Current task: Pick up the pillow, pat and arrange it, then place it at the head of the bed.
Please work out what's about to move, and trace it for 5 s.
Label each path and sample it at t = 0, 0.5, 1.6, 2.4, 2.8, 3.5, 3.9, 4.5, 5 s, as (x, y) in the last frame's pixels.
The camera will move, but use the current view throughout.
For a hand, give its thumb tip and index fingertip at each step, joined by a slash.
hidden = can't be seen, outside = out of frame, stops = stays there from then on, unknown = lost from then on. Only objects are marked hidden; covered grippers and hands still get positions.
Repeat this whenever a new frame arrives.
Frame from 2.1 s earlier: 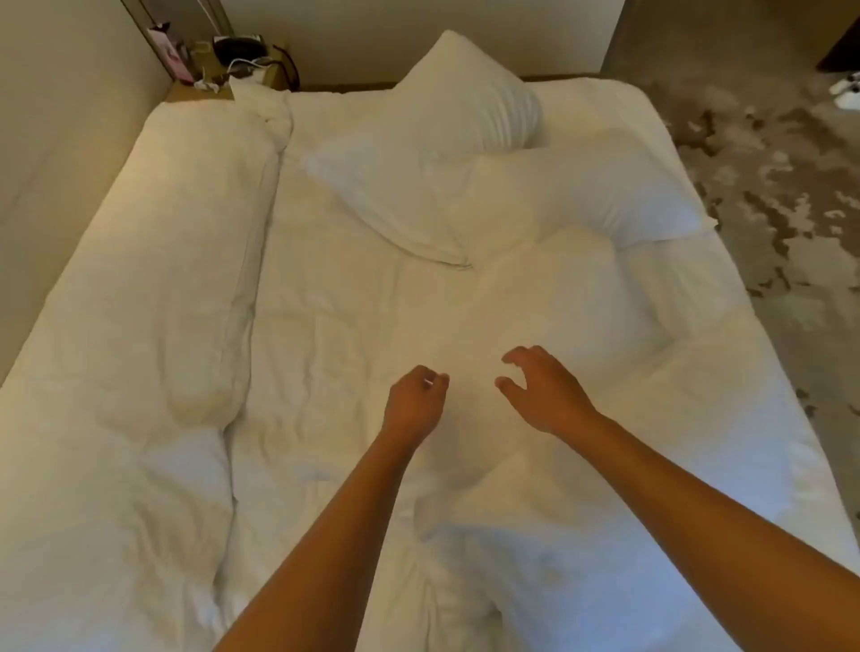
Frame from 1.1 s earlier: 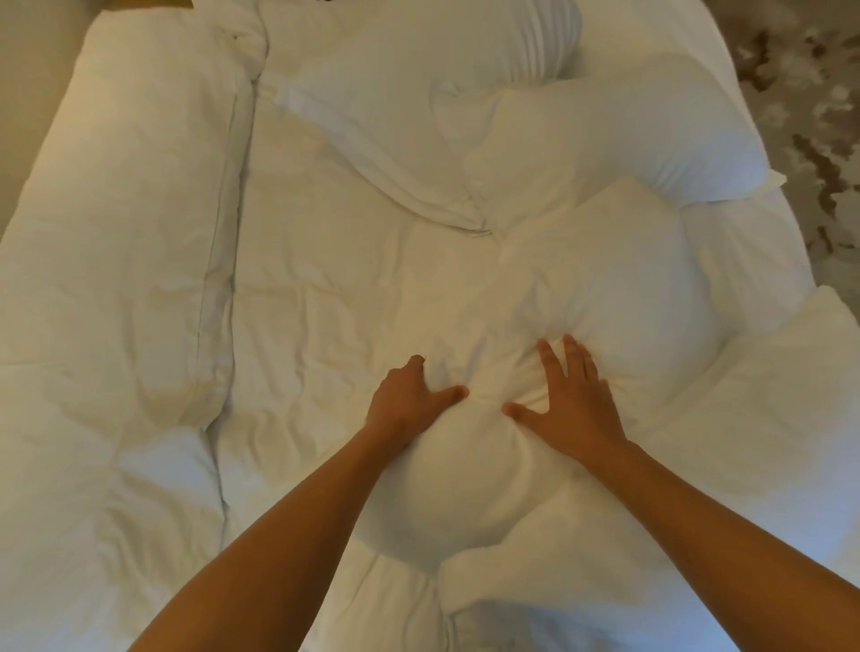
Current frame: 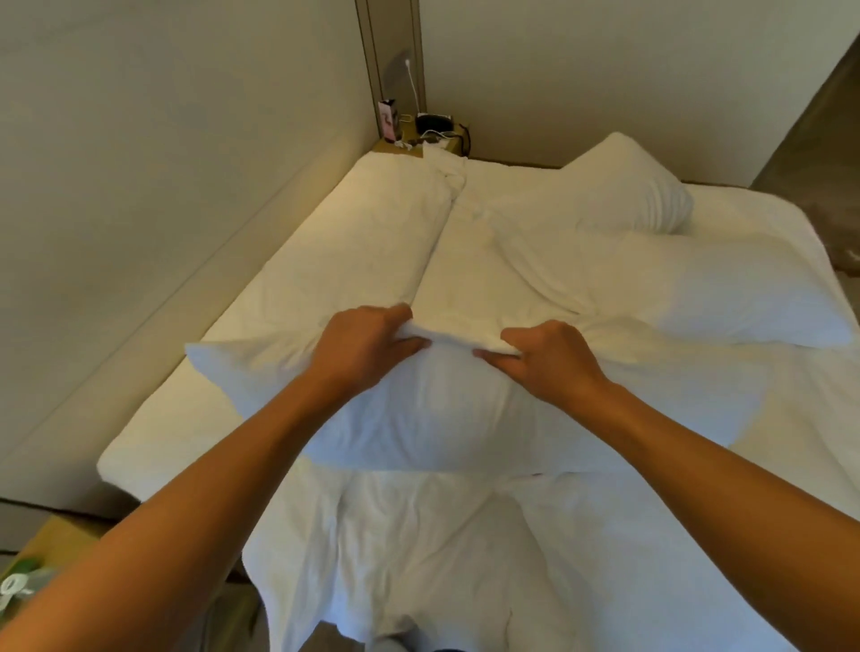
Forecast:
large white pillow: (477, 401) (361, 453) (382, 469) (418, 459) (416, 451) (210, 367) (180, 401) (216, 398) (239, 371)
left hand: (427, 339)/(405, 330) (301, 359)/(291, 351) (284, 380)/(284, 382) (300, 386)/(294, 399) (284, 368)/(288, 381) (12, 267)/(42, 276) (43, 365)/(65, 370) (108, 375)/(117, 376) (119, 351)/(130, 350)
right hand: (484, 356)/(521, 364) (352, 379)/(382, 391) (450, 389)/(458, 408) (479, 392)/(485, 401) (470, 368)/(471, 383) (278, 213)/(286, 234) (242, 313)/(249, 336) (273, 330)/(282, 336) (287, 306)/(294, 310)

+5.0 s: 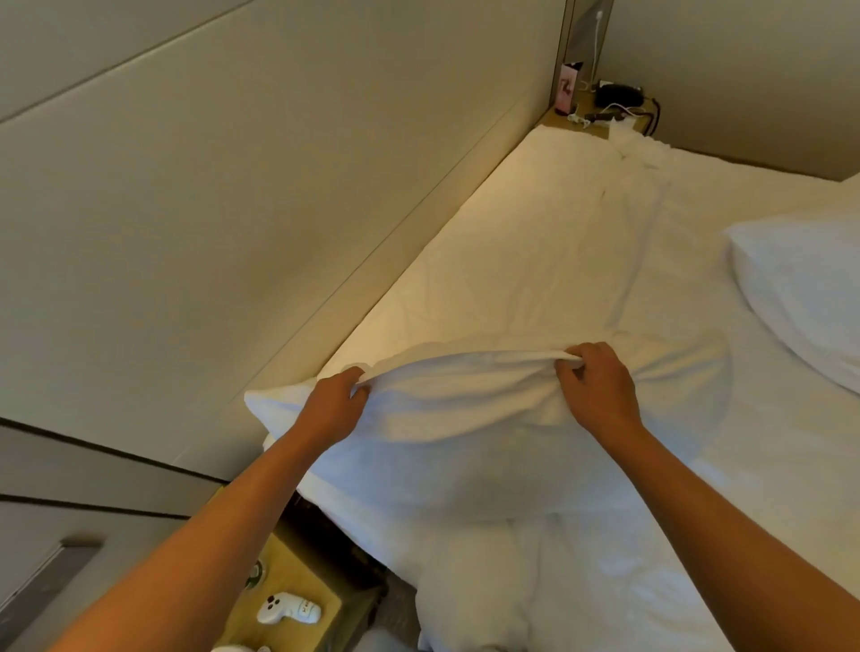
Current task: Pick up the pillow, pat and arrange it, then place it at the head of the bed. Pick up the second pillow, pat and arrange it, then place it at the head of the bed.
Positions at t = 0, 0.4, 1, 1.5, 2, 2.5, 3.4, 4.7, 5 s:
large white pillow: (490, 430) (494, 428) (494, 401) (398, 344) (409, 348) (444, 376) (375, 316) (389, 306) (389, 306)
left hand: (363, 383)/(367, 378) (370, 364)/(378, 371) (328, 313)/(335, 325) (234, 278)/(242, 294) (272, 262)/(283, 277) (313, 300)/(320, 300) (250, 244)/(256, 249) (547, 371)/(542, 354) (820, 527)/(801, 500)
right hand: (564, 361)/(568, 365) (566, 331)/(573, 349) (523, 263)/(522, 283) (437, 192)/(436, 209) (446, 168)/(446, 182) (462, 231)/(466, 239) (381, 159)/(382, 164) (618, 424)/(632, 409) outside

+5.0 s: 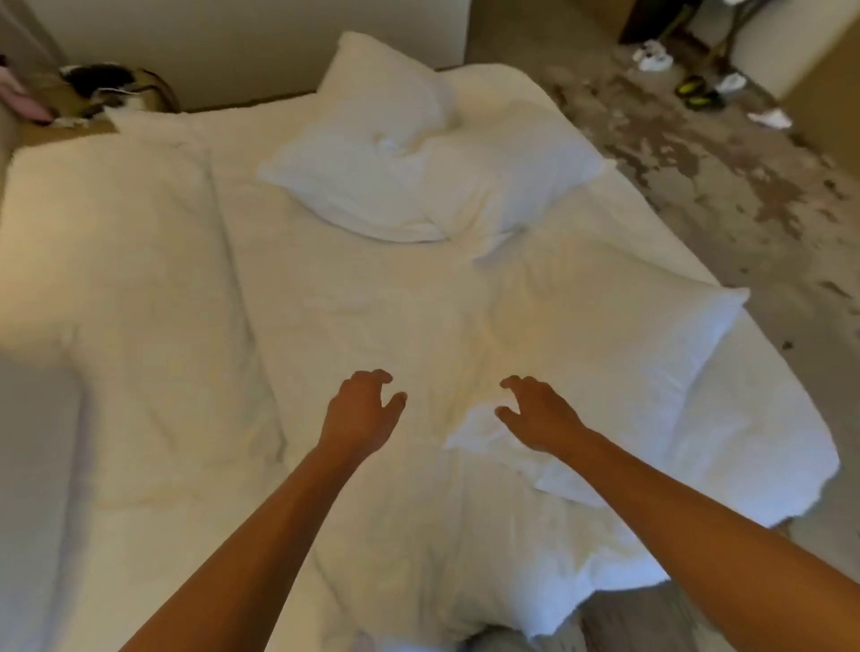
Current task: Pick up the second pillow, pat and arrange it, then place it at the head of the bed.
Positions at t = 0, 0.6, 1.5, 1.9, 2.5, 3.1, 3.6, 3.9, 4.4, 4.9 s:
smaller white pillow: (598, 370) (598, 370) (624, 370) (610, 371) (555, 432) (547, 414) (539, 408) (536, 414) (546, 424) (551, 421)
left hand: (402, 393)/(391, 378) (559, 366)/(532, 359) (605, 354)/(564, 362) (629, 369)/(588, 366) (520, 447)/(490, 439) (489, 405)/(486, 408) (464, 405)/(463, 410) (493, 417)/(468, 396) (477, 428)/(475, 443) (475, 428)/(478, 452)
right hand: (498, 408)/(505, 385) (595, 380)/(618, 363) (621, 394)/(642, 374) (657, 384)/(681, 333) (570, 428)/(558, 375) (577, 351)/(586, 353) (569, 339)/(588, 349) (573, 341)/(598, 355) (602, 344)/(614, 346) (605, 344)/(615, 346)

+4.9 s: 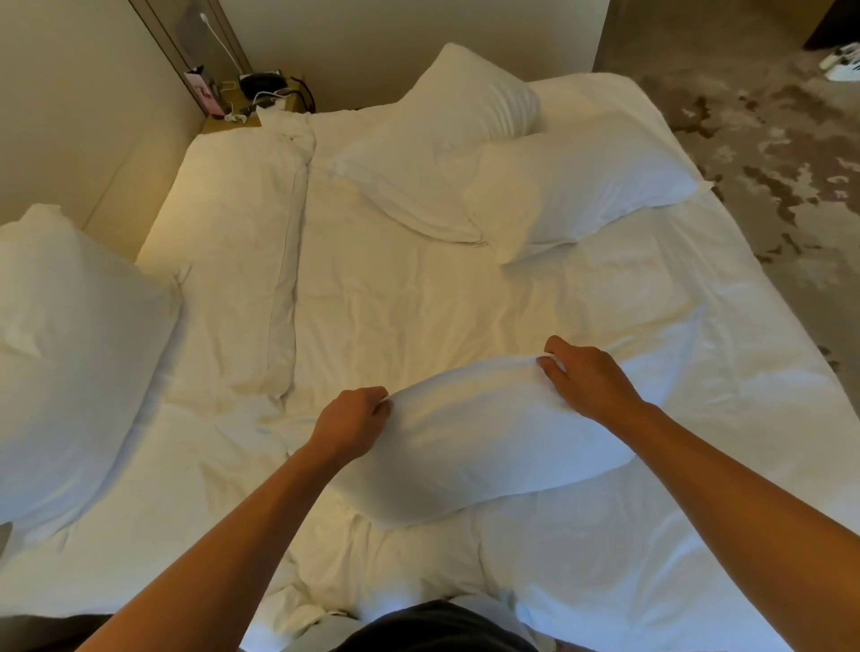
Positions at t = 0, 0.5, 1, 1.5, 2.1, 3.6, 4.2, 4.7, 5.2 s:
smaller white pillow: (490, 428) (485, 441) (393, 396) (186, 417) (184, 466) (203, 427) (109, 408) (35, 385) (15, 369)
left hand: (383, 401)/(374, 421) (371, 399)/(365, 421) (231, 328)/(230, 353) outside (39, 458)/(38, 483) (53, 415)/(54, 434) outside outside outside
right hand: (544, 360)/(558, 365) (562, 371)/(566, 391) (475, 303)/(477, 331) (238, 312)/(251, 340) (242, 382)/(251, 400) (245, 330)/(260, 342) (117, 296)/(131, 307) (53, 263)/(70, 271) outside/(16, 247)

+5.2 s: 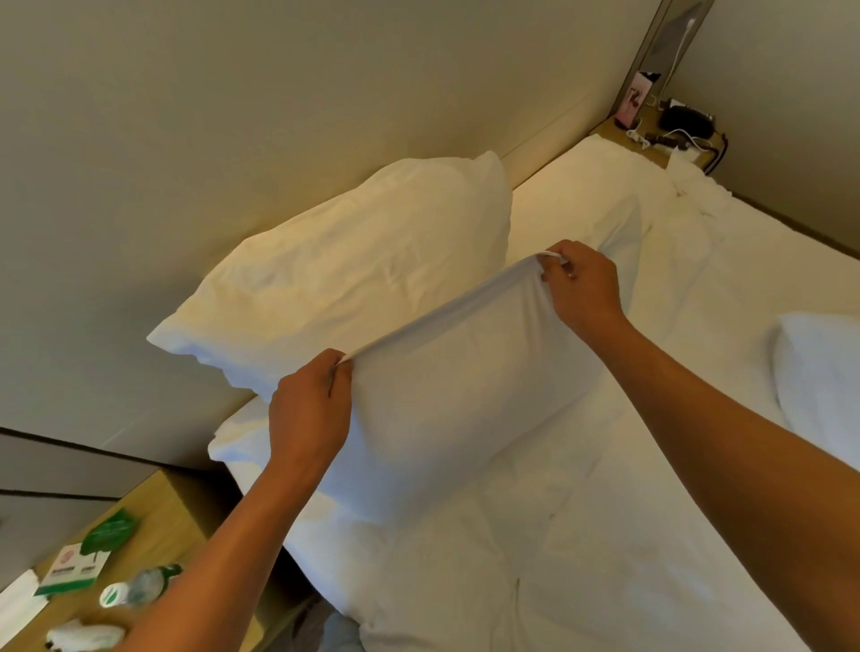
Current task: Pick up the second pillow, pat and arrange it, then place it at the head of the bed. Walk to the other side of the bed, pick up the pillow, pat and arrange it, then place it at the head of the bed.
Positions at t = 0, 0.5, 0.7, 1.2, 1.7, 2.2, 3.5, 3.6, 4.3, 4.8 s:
smaller white pillow: (457, 383) (475, 402) (476, 407) (444, 371) (447, 364) (426, 326) (412, 391) (412, 391) hidden hidden
left hand: (340, 358)/(345, 383) (398, 407)/(404, 424) (400, 393)/(401, 417) (385, 390)/(365, 365) (370, 356)/(369, 362) (348, 312)/(346, 323) (515, 641)/(511, 620) outside unknown
right hand: (548, 249)/(545, 260) (577, 320)/(576, 336) (582, 292)/(579, 310) (475, 366)/(496, 335) (423, 402)/(484, 389) (396, 348)/(460, 343) outside outside unknown

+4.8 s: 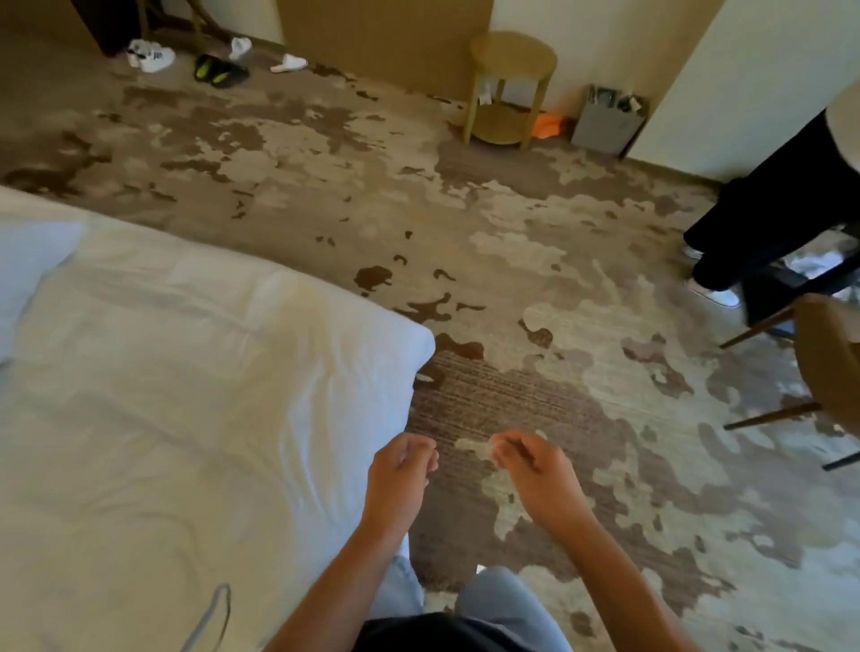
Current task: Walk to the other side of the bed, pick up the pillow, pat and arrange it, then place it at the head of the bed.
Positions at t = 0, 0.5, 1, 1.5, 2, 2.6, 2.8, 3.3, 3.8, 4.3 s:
left hand: (429, 446)/(439, 458) (491, 231)/(499, 235) (415, 148)/(425, 151) (333, 18)/(341, 24) (207, 5)/(214, 2) outside outside outside outside outside
right hand: (499, 442)/(491, 452) (555, 287)/(554, 294) (446, 124)/(444, 128) (397, 68)/(391, 65) outside outside outside outside outside outside

